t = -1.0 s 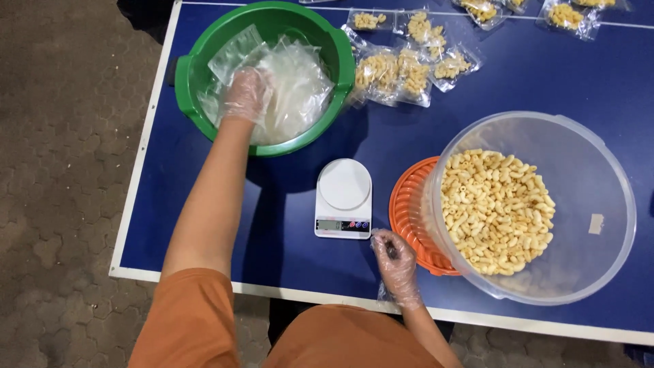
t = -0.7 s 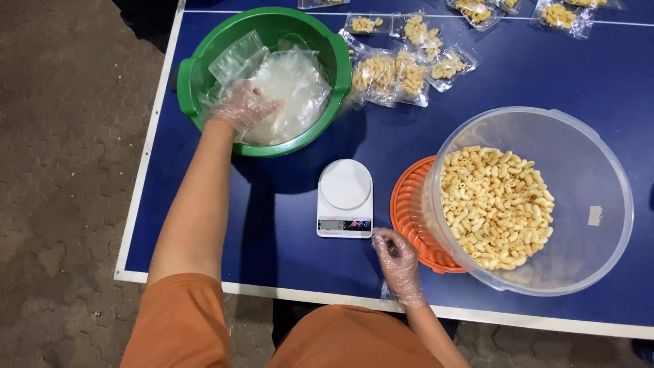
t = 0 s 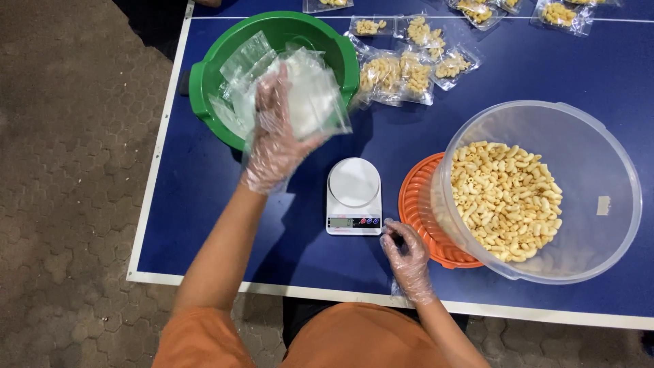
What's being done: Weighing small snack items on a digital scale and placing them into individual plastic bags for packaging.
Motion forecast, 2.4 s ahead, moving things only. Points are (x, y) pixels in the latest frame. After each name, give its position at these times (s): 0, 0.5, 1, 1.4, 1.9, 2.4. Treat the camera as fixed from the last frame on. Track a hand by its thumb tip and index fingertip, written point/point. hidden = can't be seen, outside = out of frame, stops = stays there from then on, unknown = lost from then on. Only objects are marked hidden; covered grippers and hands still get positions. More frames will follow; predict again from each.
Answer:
small clear plastic bag: (312, 104) (358, 189) (369, 190) (362, 225) (363, 263) hidden
left hand: (339, 137)/(286, 67) (351, 209)/(355, 156) (321, 117)/(262, 55) (390, 288)/(403, 216) (384, 275)/(382, 250) (377, 314)/(373, 276)
right hand: (383, 236)/(387, 225) (369, 207)/(381, 179) (396, 213)/(387, 201) (386, 238)/(374, 244) (371, 281)/(363, 256) (348, 312)/(344, 292)

